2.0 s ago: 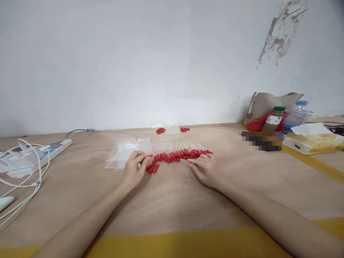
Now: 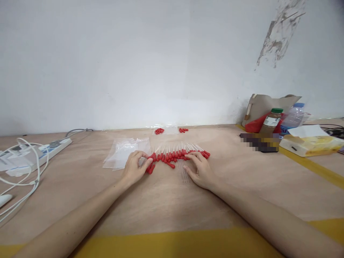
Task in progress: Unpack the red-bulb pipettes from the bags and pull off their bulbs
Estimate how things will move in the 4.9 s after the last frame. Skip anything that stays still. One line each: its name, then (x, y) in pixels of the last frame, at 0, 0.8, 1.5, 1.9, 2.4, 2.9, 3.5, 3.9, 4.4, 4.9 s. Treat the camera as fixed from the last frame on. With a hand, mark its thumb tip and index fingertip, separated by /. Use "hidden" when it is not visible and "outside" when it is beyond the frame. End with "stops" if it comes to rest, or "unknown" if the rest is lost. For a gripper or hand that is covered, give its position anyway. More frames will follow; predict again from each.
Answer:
red rubber pipette bulb: (171, 165) (174, 171) (177, 162) (172, 170) (174, 179) (167, 174) (138, 163) (141, 167) hidden hidden
clear glass pipette tube: hidden (184, 170) (186, 163) (182, 171) (180, 179) (187, 164) (188, 169) (184, 172) hidden hidden
red rubber pipette bulb: hidden hidden hidden hidden hidden hidden hidden (151, 160) (151, 162) (150, 153)
clear glass pipette tube: hidden hidden hidden hidden hidden hidden hidden (153, 151) (154, 152) (157, 145)
left hand: (152, 158)/(150, 159) (172, 166)/(174, 164) (146, 161)/(143, 162) (169, 173)/(170, 166) (172, 180)/(171, 183) (166, 175)/(169, 175) (143, 162)/(139, 160) (144, 160)/(141, 164) (155, 157)/(149, 162) (153, 154)/(150, 157)
right hand: (186, 166)/(185, 156) (186, 170)/(183, 170) (189, 165)/(184, 162) (184, 171)/(181, 170) (184, 178)/(182, 179) (191, 166)/(190, 169) (193, 168)/(190, 169) (185, 172)/(186, 171) (191, 163)/(190, 167) (191, 162)/(190, 158)

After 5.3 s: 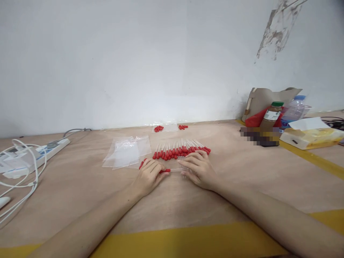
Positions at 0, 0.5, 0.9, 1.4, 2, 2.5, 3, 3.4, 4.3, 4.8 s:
red rubber pipette bulb: (166, 171) (169, 174) (170, 180) (146, 156) (140, 165) hidden hidden hidden hidden hidden
clear glass pipette tube: (177, 170) (178, 174) (178, 178) (190, 156) (190, 165) (187, 166) hidden hidden hidden hidden
red rubber pipette bulb: hidden hidden hidden hidden (155, 156) (155, 156) (154, 152) (153, 156) (169, 176) (170, 184)
clear glass pipette tube: hidden hidden hidden hidden (158, 147) (158, 147) (157, 147) (162, 147) (177, 176) (177, 182)
left hand: (168, 173)/(165, 172) (171, 176)/(170, 174) (171, 178)/(170, 179) (144, 158)/(148, 156) (141, 161)/(138, 161) (152, 156)/(149, 157) (161, 152)/(157, 155) (153, 158)/(152, 159) (169, 179)/(171, 174) (169, 183)/(170, 184)
right hand: (183, 171)/(178, 162) (183, 174)/(181, 174) (185, 176)/(184, 178) (197, 158)/(193, 160) (194, 162)/(192, 162) (185, 173)/(187, 165) (185, 171)/(187, 162) (187, 168)/(189, 151) (182, 177)/(178, 175) (184, 180)/(181, 181)

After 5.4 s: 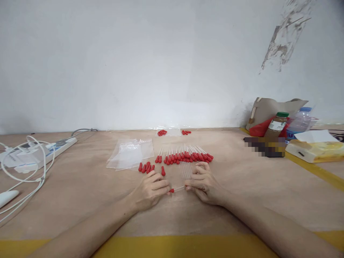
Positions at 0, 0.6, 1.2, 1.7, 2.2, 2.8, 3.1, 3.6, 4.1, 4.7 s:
red rubber pipette bulb: (171, 191) (140, 158) (144, 167) hidden hidden hidden hidden hidden hidden hidden
clear glass pipette tube: (180, 188) (195, 167) (192, 174) (191, 174) hidden hidden hidden hidden hidden hidden
red rubber pipette bulb: (157, 160) (157, 160) (157, 160) (157, 159) (154, 156) (169, 180) (171, 180) (174, 184) (175, 187) (142, 155)
clear glass pipette tube: hidden (160, 151) (160, 151) (160, 151) (162, 150) (183, 178) (182, 179) (182, 183) (182, 185) (195, 160)
left hand: (167, 191)/(171, 191) (139, 159)/(138, 154) (148, 162)/(144, 162) (159, 166)/(157, 158) (156, 159)/(153, 153) (164, 181)/(167, 176) (166, 182)/(169, 176) (173, 185)/(174, 183) (172, 185)/(172, 188) (141, 159)/(144, 156)
right hand: (189, 186)/(186, 188) (200, 169)/(197, 169) (191, 178)/(192, 173) (193, 187)/(190, 167) (194, 189)/(191, 164) (191, 179)/(187, 166) (187, 180)/(182, 176) (187, 181)/(184, 183) (188, 183)/(187, 186) (202, 164)/(199, 162)

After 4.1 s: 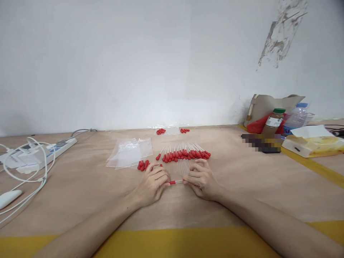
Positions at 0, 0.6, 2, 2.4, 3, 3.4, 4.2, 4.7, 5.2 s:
red rubber pipette bulb: (172, 183) (140, 154) hidden hidden hidden hidden hidden hidden hidden
clear glass pipette tube: (180, 181) (193, 157) hidden hidden hidden hidden hidden hidden hidden
red rubber pipette bulb: (158, 157) (158, 157) (157, 157) (153, 151) (170, 174) (174, 181) (142, 152) (144, 164) hidden
clear glass pipette tube: (163, 149) (163, 149) (162, 150) (159, 144) (179, 174) (181, 180) (196, 160) (193, 169) hidden
left hand: (170, 182)/(170, 185) (140, 157)/(143, 154) (161, 155)/(155, 158) (154, 154)/(152, 156) (170, 176)/(169, 175) (173, 180)/(172, 180) (140, 155)/(140, 149) (151, 163)/(150, 163) (171, 159)/(164, 158)
right hand: (186, 179)/(184, 182) (200, 161)/(196, 159) (192, 170)/(189, 163) (193, 168)/(191, 159) (184, 177)/(181, 171) (185, 179)/(184, 181) (201, 163)/(200, 164) (192, 173)/(191, 167) (190, 177)/(190, 165)

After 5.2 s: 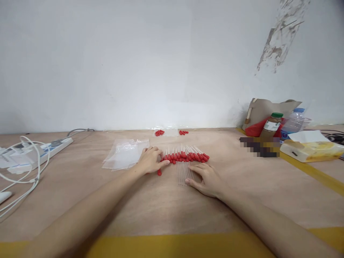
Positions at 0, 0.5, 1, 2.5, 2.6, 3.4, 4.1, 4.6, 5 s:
red rubber pipette bulb: (162, 159) (156, 161) (167, 179) (148, 159) (151, 161) (152, 169) hidden hidden hidden
clear glass pipette tube: (164, 151) (167, 154) (181, 176) (197, 163) (197, 166) (191, 173) hidden hidden hidden
red rubber pipette bulb: hidden hidden hidden (162, 160) (162, 160) (162, 160) (164, 157) (167, 172) (172, 179)
clear glass pipette tube: hidden hidden hidden hidden hidden (166, 153) (167, 150) (179, 160) (183, 179)
left hand: (169, 162)/(162, 160) (156, 162)/(154, 162) (165, 181)/(164, 179) (146, 162)/(148, 155) (151, 165)/(151, 159) (159, 170)/(159, 167) (171, 157)/(166, 160) (165, 175)/(163, 175) (168, 181)/(168, 180)
right hand: (188, 180)/(188, 167) (190, 172)/(191, 161) (186, 180)/(182, 168) (203, 167)/(201, 166) (202, 168)/(199, 168) (191, 173)/(192, 174) (197, 164)/(195, 164) (192, 172)/(190, 157) (185, 181)/(180, 175)

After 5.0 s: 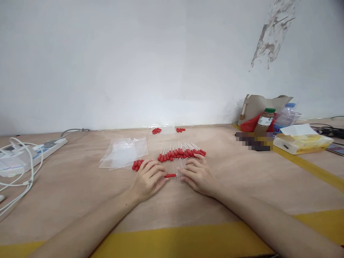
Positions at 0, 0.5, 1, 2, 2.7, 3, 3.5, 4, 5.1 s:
red rubber pipette bulb: (170, 176) (172, 180) (142, 149) (137, 158) hidden hidden hidden hidden hidden
clear glass pipette tube: (181, 175) (179, 179) (194, 154) (191, 169) hidden hidden hidden hidden hidden
red rubber pipette bulb: hidden hidden (159, 157) (159, 157) (159, 157) (159, 158) (153, 155) (168, 174) (136, 151)
clear glass pipette tube: hidden hidden hidden (163, 149) (163, 149) (163, 150) (163, 151) (177, 174) (185, 158)
left hand: (166, 177)/(166, 177) (172, 180)/(171, 181) (139, 154)/(143, 151) (141, 159)/(137, 157) (155, 151)/(152, 151) (162, 155)/(156, 155) (153, 155)/(154, 154) (167, 177)/(171, 174) (135, 151)/(135, 146)
right hand: (183, 177)/(178, 171) (182, 178)/(179, 179) (198, 157)/(192, 154) (187, 171)/(188, 163) (188, 169)/(187, 163) (188, 169)/(187, 163) (189, 165)/(188, 159) (181, 178)/(176, 172) (188, 161)/(186, 161)

